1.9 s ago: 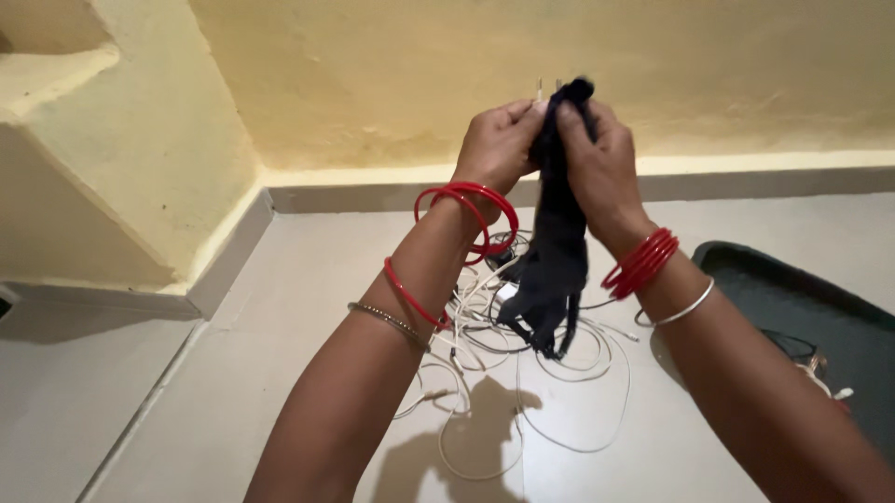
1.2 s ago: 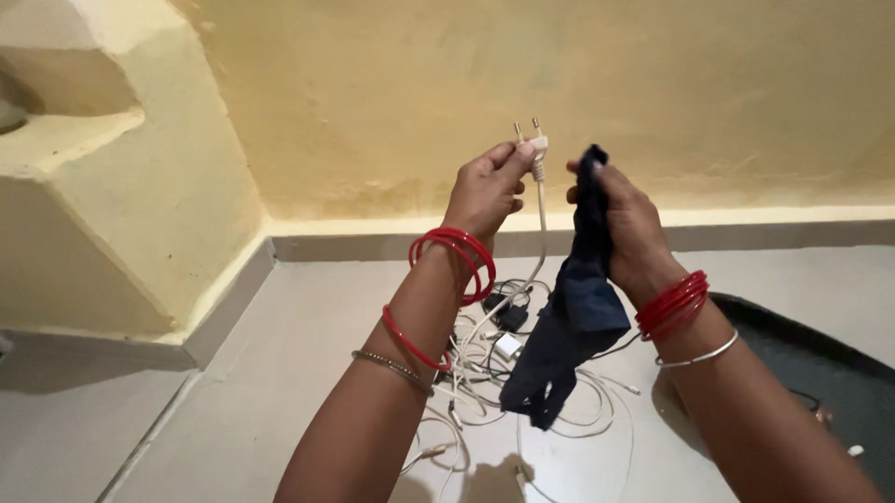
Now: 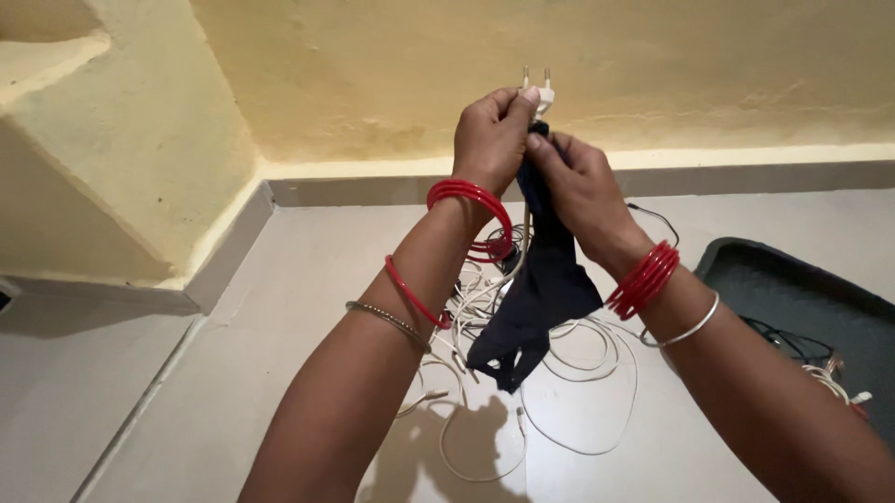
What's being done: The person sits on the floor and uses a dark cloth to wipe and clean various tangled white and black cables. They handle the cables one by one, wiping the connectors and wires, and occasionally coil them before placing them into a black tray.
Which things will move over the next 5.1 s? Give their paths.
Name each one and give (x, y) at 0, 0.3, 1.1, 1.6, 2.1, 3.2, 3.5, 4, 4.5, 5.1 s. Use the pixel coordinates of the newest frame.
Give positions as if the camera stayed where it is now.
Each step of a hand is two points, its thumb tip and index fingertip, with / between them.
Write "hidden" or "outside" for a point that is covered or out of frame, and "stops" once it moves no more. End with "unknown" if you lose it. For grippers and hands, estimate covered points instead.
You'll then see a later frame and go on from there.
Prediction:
dark navy cloth: (545, 272) (546, 283) (560, 256) (543, 266) (550, 288) (566, 248) (550, 273) (616, 270) (584, 249) (625, 289)
white power cord with two-pin plug: (527, 212) (515, 176) (534, 200) (527, 211) (523, 165) (539, 179) (514, 136) (531, 152) (526, 161) (562, 221)
left hand: (528, 91)/(539, 101) (506, 67)/(518, 78) (529, 85)/(533, 92) (516, 79)/(521, 90) (511, 62)/(511, 81) (503, 101)/(512, 90) (491, 65)/(501, 52) (463, 131)/(437, 124) (525, 153)/(522, 179) (550, 219)/(537, 226)
right hand: (534, 141)/(521, 162) (533, 172)/(513, 196) (532, 129)/(528, 143) (531, 141)/(525, 162) (526, 162)/(522, 189) (561, 124)/(554, 134) (523, 148)/(516, 163) (564, 168)/(561, 162) (545, 171)/(558, 152) (585, 230)/(581, 213)

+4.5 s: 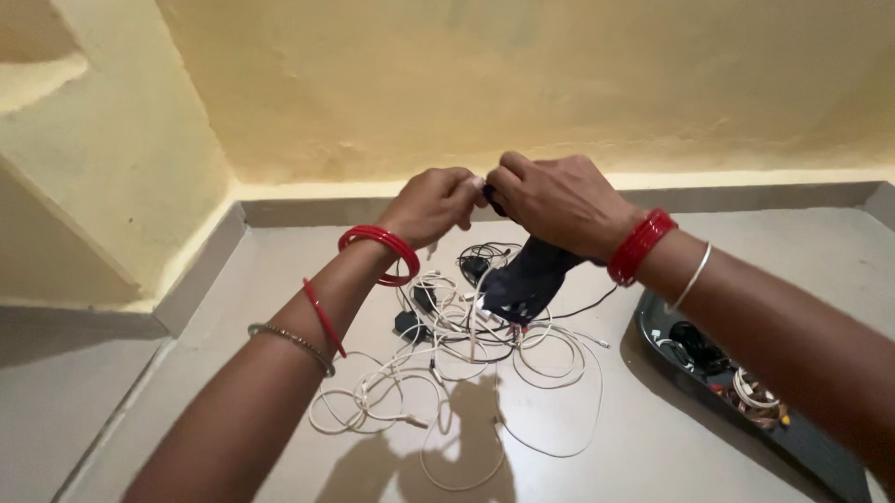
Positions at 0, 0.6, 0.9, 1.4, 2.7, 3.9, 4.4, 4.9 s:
dark navy cloth: (534, 270) (577, 307) (541, 323) (562, 318) (517, 300) (466, 331) (480, 328) (508, 288)
white power cord with two-pin plug: (480, 189) (517, 244) (500, 246) (490, 251) (497, 225) (445, 214) (453, 214) (475, 208)
left hand: (479, 181)/(478, 204) (504, 242)/(494, 248) (499, 246)/(486, 250) (482, 251)/(465, 250) (445, 153)/(451, 193) (442, 149)/(459, 161) (442, 158)/(459, 167) (458, 153)/(474, 165)
right hand: (496, 198)/(508, 181) (539, 252)/(535, 236) (512, 255)/(512, 248) (508, 262)/(507, 257) (510, 176)/(493, 199) (459, 222)/(444, 244) (463, 231)/(454, 258) (503, 173)/(480, 198)

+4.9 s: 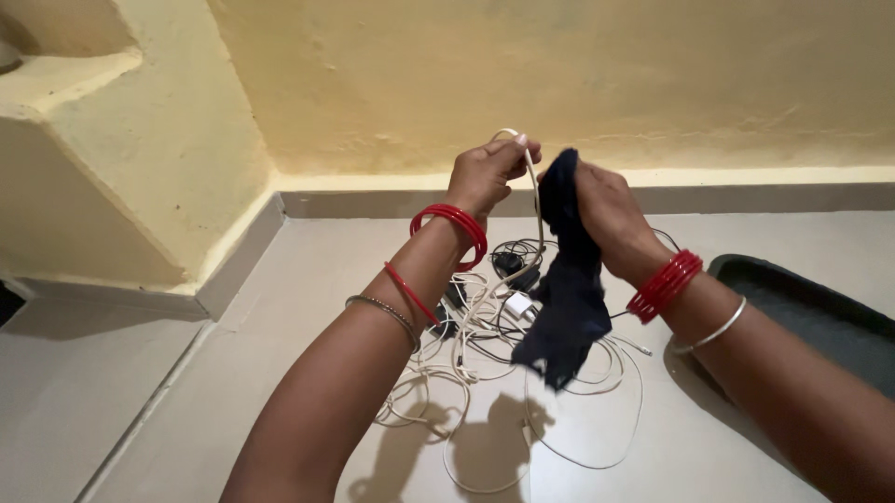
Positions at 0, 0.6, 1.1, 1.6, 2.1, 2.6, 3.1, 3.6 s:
dark navy cloth: (571, 279) (576, 287) (574, 280) (550, 279) (554, 273) (559, 278) (563, 286) (535, 248)
white power cord with two-pin plug: (536, 196) (560, 196) (535, 182) (541, 200) (546, 218) (552, 236) (535, 231) (496, 225)
left hand: (522, 137)/(536, 150) (531, 125)/(504, 129) (530, 128)/(550, 137) (563, 175)/(563, 177) (561, 189)/(561, 188) (559, 205)/(554, 215) (519, 144)/(530, 154) (545, 192)/(516, 177)
right hand: (573, 159)/(545, 185) (578, 147)/(560, 176) (588, 149)/(563, 166) (573, 146)/(554, 160) (573, 149)/(550, 166) (568, 154)/(548, 185) (541, 175)/(529, 185) (595, 187)/(568, 166)

